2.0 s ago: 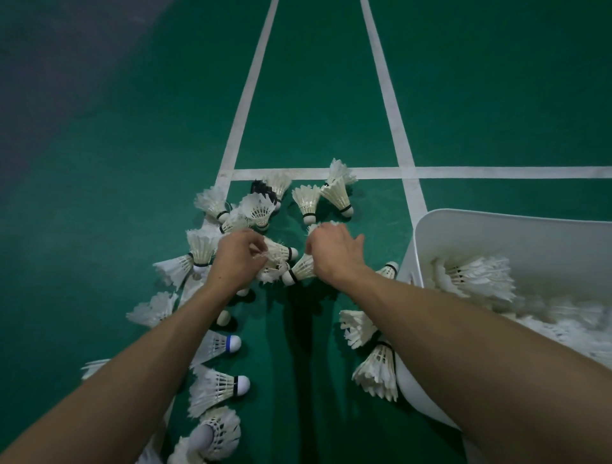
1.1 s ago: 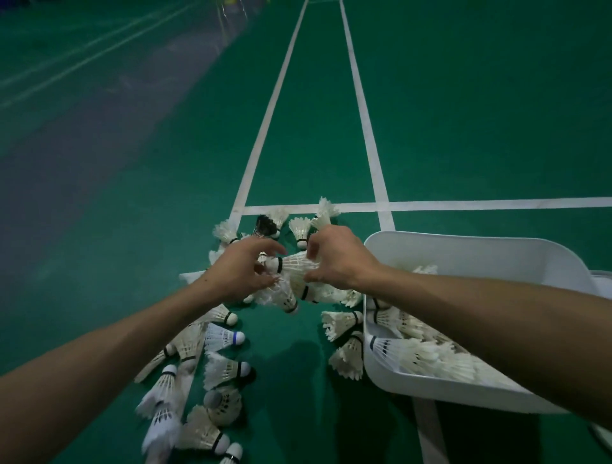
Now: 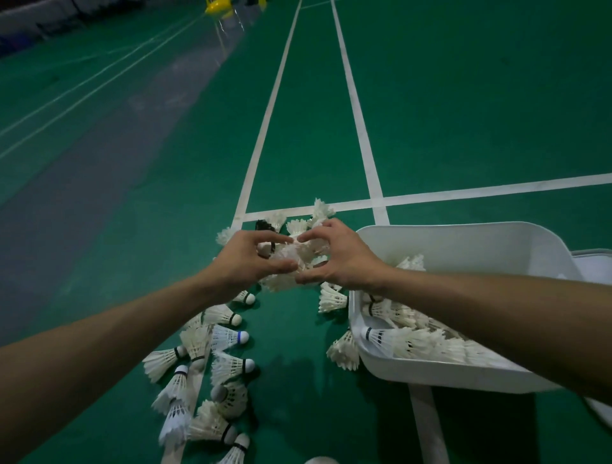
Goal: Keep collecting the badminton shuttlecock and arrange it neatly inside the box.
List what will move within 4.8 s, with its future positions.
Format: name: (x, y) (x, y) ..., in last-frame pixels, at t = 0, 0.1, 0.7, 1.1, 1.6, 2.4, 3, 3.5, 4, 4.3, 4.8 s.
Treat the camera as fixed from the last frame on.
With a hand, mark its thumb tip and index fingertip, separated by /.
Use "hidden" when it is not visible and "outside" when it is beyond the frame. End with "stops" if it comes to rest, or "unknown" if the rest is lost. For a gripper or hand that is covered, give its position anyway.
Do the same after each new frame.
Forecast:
white feather shuttlecock: (312, 249) (324, 238) (450, 240) (453, 257) (433, 263) (438, 264) (443, 265) (443, 265) (443, 265) hidden hidden
white feather shuttlecock: (277, 249) (281, 243) (356, 219) (389, 246) (389, 251) (430, 263) (486, 253) (457, 261) (456, 267) (466, 270) (466, 270)
white feather shuttlecock: (283, 270) (292, 266) (377, 240) (402, 271) (405, 273) (436, 282) (435, 283) (427, 278) (424, 275) (441, 276) (469, 263)
white feather shuttlecock: hidden hidden hidden hidden hidden hidden hidden hidden hidden (428, 292) (444, 292)
left hand: (297, 269)/(297, 243) (297, 265)/(297, 238) (373, 246)/(367, 212) (402, 276)/(395, 245) (407, 277)/(399, 248) (448, 291)/(436, 262) (442, 288)/(427, 257) (434, 282)/(417, 253) (434, 277)/(414, 252) (450, 277)/(429, 252) (461, 269)/(434, 252)
right hand: (292, 275)/(296, 239) (306, 249)/(305, 229) (444, 246)/(448, 223) (459, 261)/(469, 242) (432, 269)/(437, 252) (449, 276)/(448, 260) (490, 260)/(494, 241) (456, 263)/(464, 243) (463, 270)/(468, 253) (481, 261)/(488, 241) (464, 278)/(475, 255)

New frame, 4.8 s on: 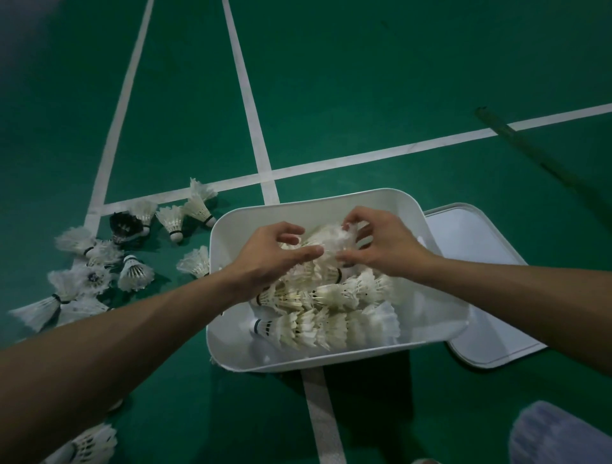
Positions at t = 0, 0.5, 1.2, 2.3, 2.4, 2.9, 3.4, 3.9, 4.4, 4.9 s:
white feather shuttlecock: (334, 241) (370, 231) (346, 243) (347, 241) (347, 241) hidden hidden hidden hidden hidden
white feather shuttlecock: (316, 275) (322, 279) (319, 278) (303, 272) (301, 269) (379, 228) (378, 229) (379, 230) (366, 232) (362, 239)
white feather shuttlecock: hidden (303, 290) (297, 291) hidden hidden (322, 271) (313, 272) (311, 275) (310, 275) (317, 271)
left hand: (325, 250)/(307, 231) (322, 271)/(314, 243) (322, 271)/(315, 243) (295, 264)/(304, 236) (289, 263)/(300, 232) (329, 254)/(358, 220) (320, 252)/(357, 232) (317, 253)/(348, 239) (317, 252)/(347, 239) (321, 256)/(348, 233)
right hand: (334, 256)/(343, 230) (363, 231)/(377, 237) (343, 226)/(345, 244) (328, 285)/(329, 263) (335, 277)/(335, 258) (372, 225)/(382, 229) (380, 235)/(390, 226) (385, 229)/(392, 232) (366, 230)/(368, 238) (356, 237)/(369, 242)

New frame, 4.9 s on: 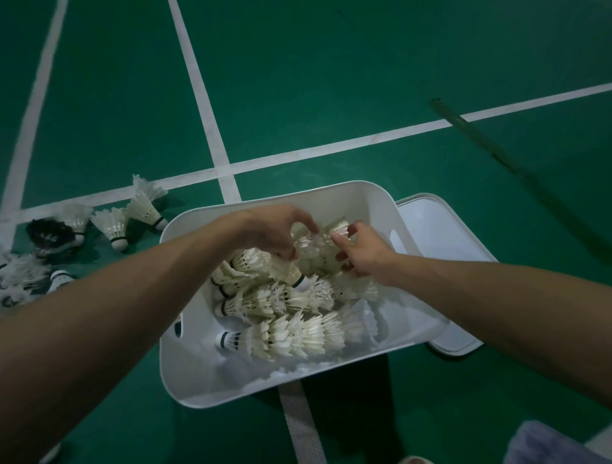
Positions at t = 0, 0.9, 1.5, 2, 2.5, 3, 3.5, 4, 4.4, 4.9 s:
white feather shuttlecock: (291, 274) (336, 249) (364, 255) (363, 254) (362, 248) (361, 229) (362, 223) (356, 226) (345, 232) (340, 236)
left hand: (294, 256)/(322, 229) (337, 237)/(344, 214) (317, 239)/(360, 221) (322, 244)/(358, 219) (346, 250)/(347, 218) (331, 248)/(337, 220) (326, 249)/(333, 219) (325, 246)/(335, 217) (327, 237)/(330, 204) (270, 260)/(275, 226)
right hand: (329, 232)/(342, 238) (324, 268)/(327, 217) (351, 253)/(364, 237) (351, 255)/(365, 249) (351, 248)/(364, 241) (361, 220)/(369, 222) (362, 217)/(372, 219) (349, 226)/(359, 227) (338, 231)/(345, 230) (340, 242)/(350, 228)

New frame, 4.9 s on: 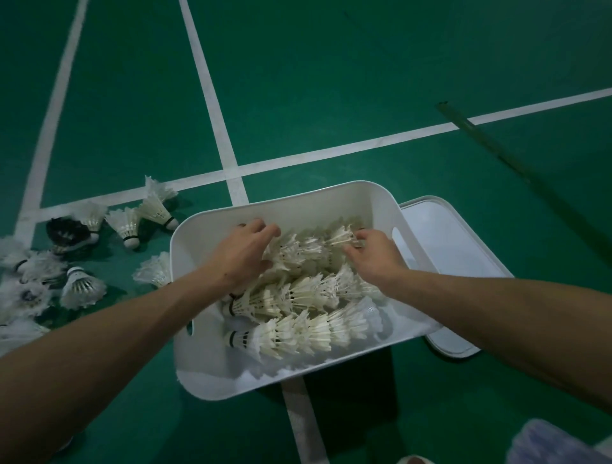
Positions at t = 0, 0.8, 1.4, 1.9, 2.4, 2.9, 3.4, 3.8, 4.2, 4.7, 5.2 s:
white feather shuttlecock: hidden (187, 394) hidden hidden (180, 343) (171, 370) (169, 378) (151, 386) outside (242, 296) (226, 300)
white feather shuttlecock: hidden (177, 309) (177, 309) (177, 309) (175, 311) (166, 335) (162, 341) (153, 343) (53, 341) (148, 320) (139, 321)
white feather shuttlecock: hidden hidden (184, 277) (184, 277) (184, 277) (169, 288) (164, 294) (145, 296) (18, 279) (119, 255) (116, 267)
white feather shuttlecock: (155, 271) (155, 271) (155, 271) hidden hidden hidden hidden hidden hidden hidden (88, 353)
left hand: (276, 260)/(281, 227) (220, 275)/(220, 229) (108, 371)/(107, 302) (178, 324)/(193, 264) (178, 319)/(192, 275) (166, 345)/(187, 303) (161, 345)/(179, 312) (152, 354)/(159, 323) (49, 360)/(59, 315) (134, 335)/(146, 297) (132, 343)/(140, 309)
right hand: (344, 243)/(354, 230) (251, 286)/(247, 231) (76, 405)/(93, 338) (165, 366)/(179, 320) (179, 367)/(180, 319) (170, 367)/(188, 322) (168, 391)/(171, 350) (160, 396)/(167, 349) outside/(29, 443) (249, 313)/(239, 254) (237, 320)/(234, 293)

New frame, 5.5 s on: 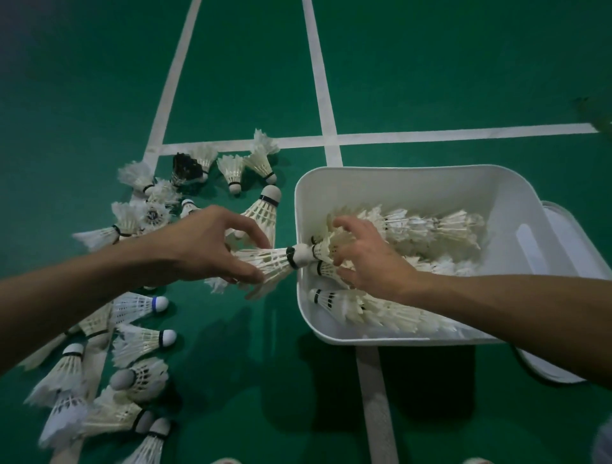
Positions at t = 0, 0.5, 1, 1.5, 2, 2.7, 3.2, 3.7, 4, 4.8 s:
white feather shuttlecock: (330, 249) (331, 255) (328, 266) (332, 281) (332, 281) (332, 281) (332, 281) hidden hidden hidden
white feather shuttlecock: (276, 262) (284, 267) (293, 268) (299, 258) (328, 241) (348, 244) (334, 264) (323, 265) (322, 270) (329, 255)
white feather shuttlecock: (261, 211) (268, 216) (276, 215) (280, 206) (301, 191) (304, 192) (298, 193) stops
white feather shuttlecock: (220, 283) (224, 288) (232, 287) (232, 277) (250, 254) (263, 253) (263, 258) (259, 262) stops
left hand: (263, 280)/(273, 253) (271, 285)/(279, 258) (278, 286)/(287, 259) (284, 272)/(292, 248) (317, 248)/(313, 232) (308, 262)/(316, 235) (304, 258)/(314, 234) (303, 262)/(311, 235) (300, 265)/(310, 238) (302, 267)/(310, 241)
right hand: (334, 270)/(337, 269) (332, 271)/(332, 266) (343, 269)/(338, 271) (359, 242)/(353, 238) (324, 275)/(322, 223) (355, 271)/(348, 258) (344, 287)/(339, 273) (319, 289)/(329, 274) (317, 294)/(338, 285) (330, 265)/(346, 277)

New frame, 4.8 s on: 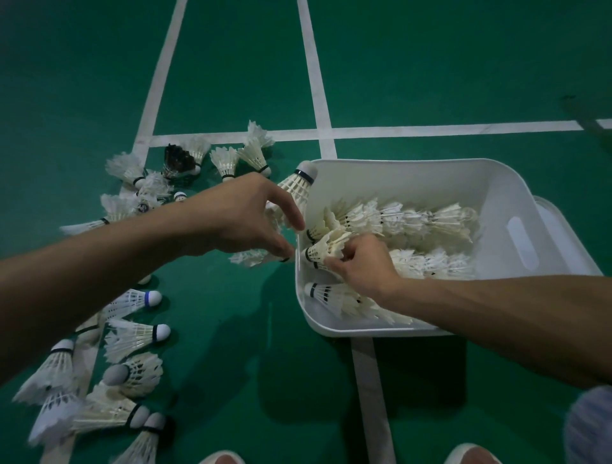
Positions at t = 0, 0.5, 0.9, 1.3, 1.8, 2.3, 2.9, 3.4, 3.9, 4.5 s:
white feather shuttlecock: (326, 248) (326, 250) (327, 244) (329, 236) (335, 240) (340, 248) (366, 249) (366, 249) hidden hidden
white feather shuttlecock: (295, 188) (295, 188) (295, 185) (306, 170) (329, 210) (335, 211) (381, 228) (399, 230) (350, 248) hidden
white feather shuttlecock: (256, 256) (256, 257) (257, 254) (279, 244) (310, 269) (318, 272) (346, 280) (337, 258) (322, 241) (351, 259)
left hand: (302, 258)/(309, 232) (304, 262)/(312, 233) (302, 257)/(312, 231) (304, 244)/(323, 221) (315, 270)/(339, 252) (321, 271)/(346, 250) (350, 278)/(386, 238) (339, 258)/(355, 224) (332, 254)/(344, 214) (361, 270)/(381, 231)
right hand: (326, 258)/(342, 270) (327, 274)/(348, 270) (326, 257)/(346, 259) (327, 249)/(338, 249) (327, 260)/(333, 245) (339, 267)/(344, 246) (366, 273)/(355, 206) (393, 249)/(400, 205) (355, 258)/(369, 250) (357, 263)/(360, 243)

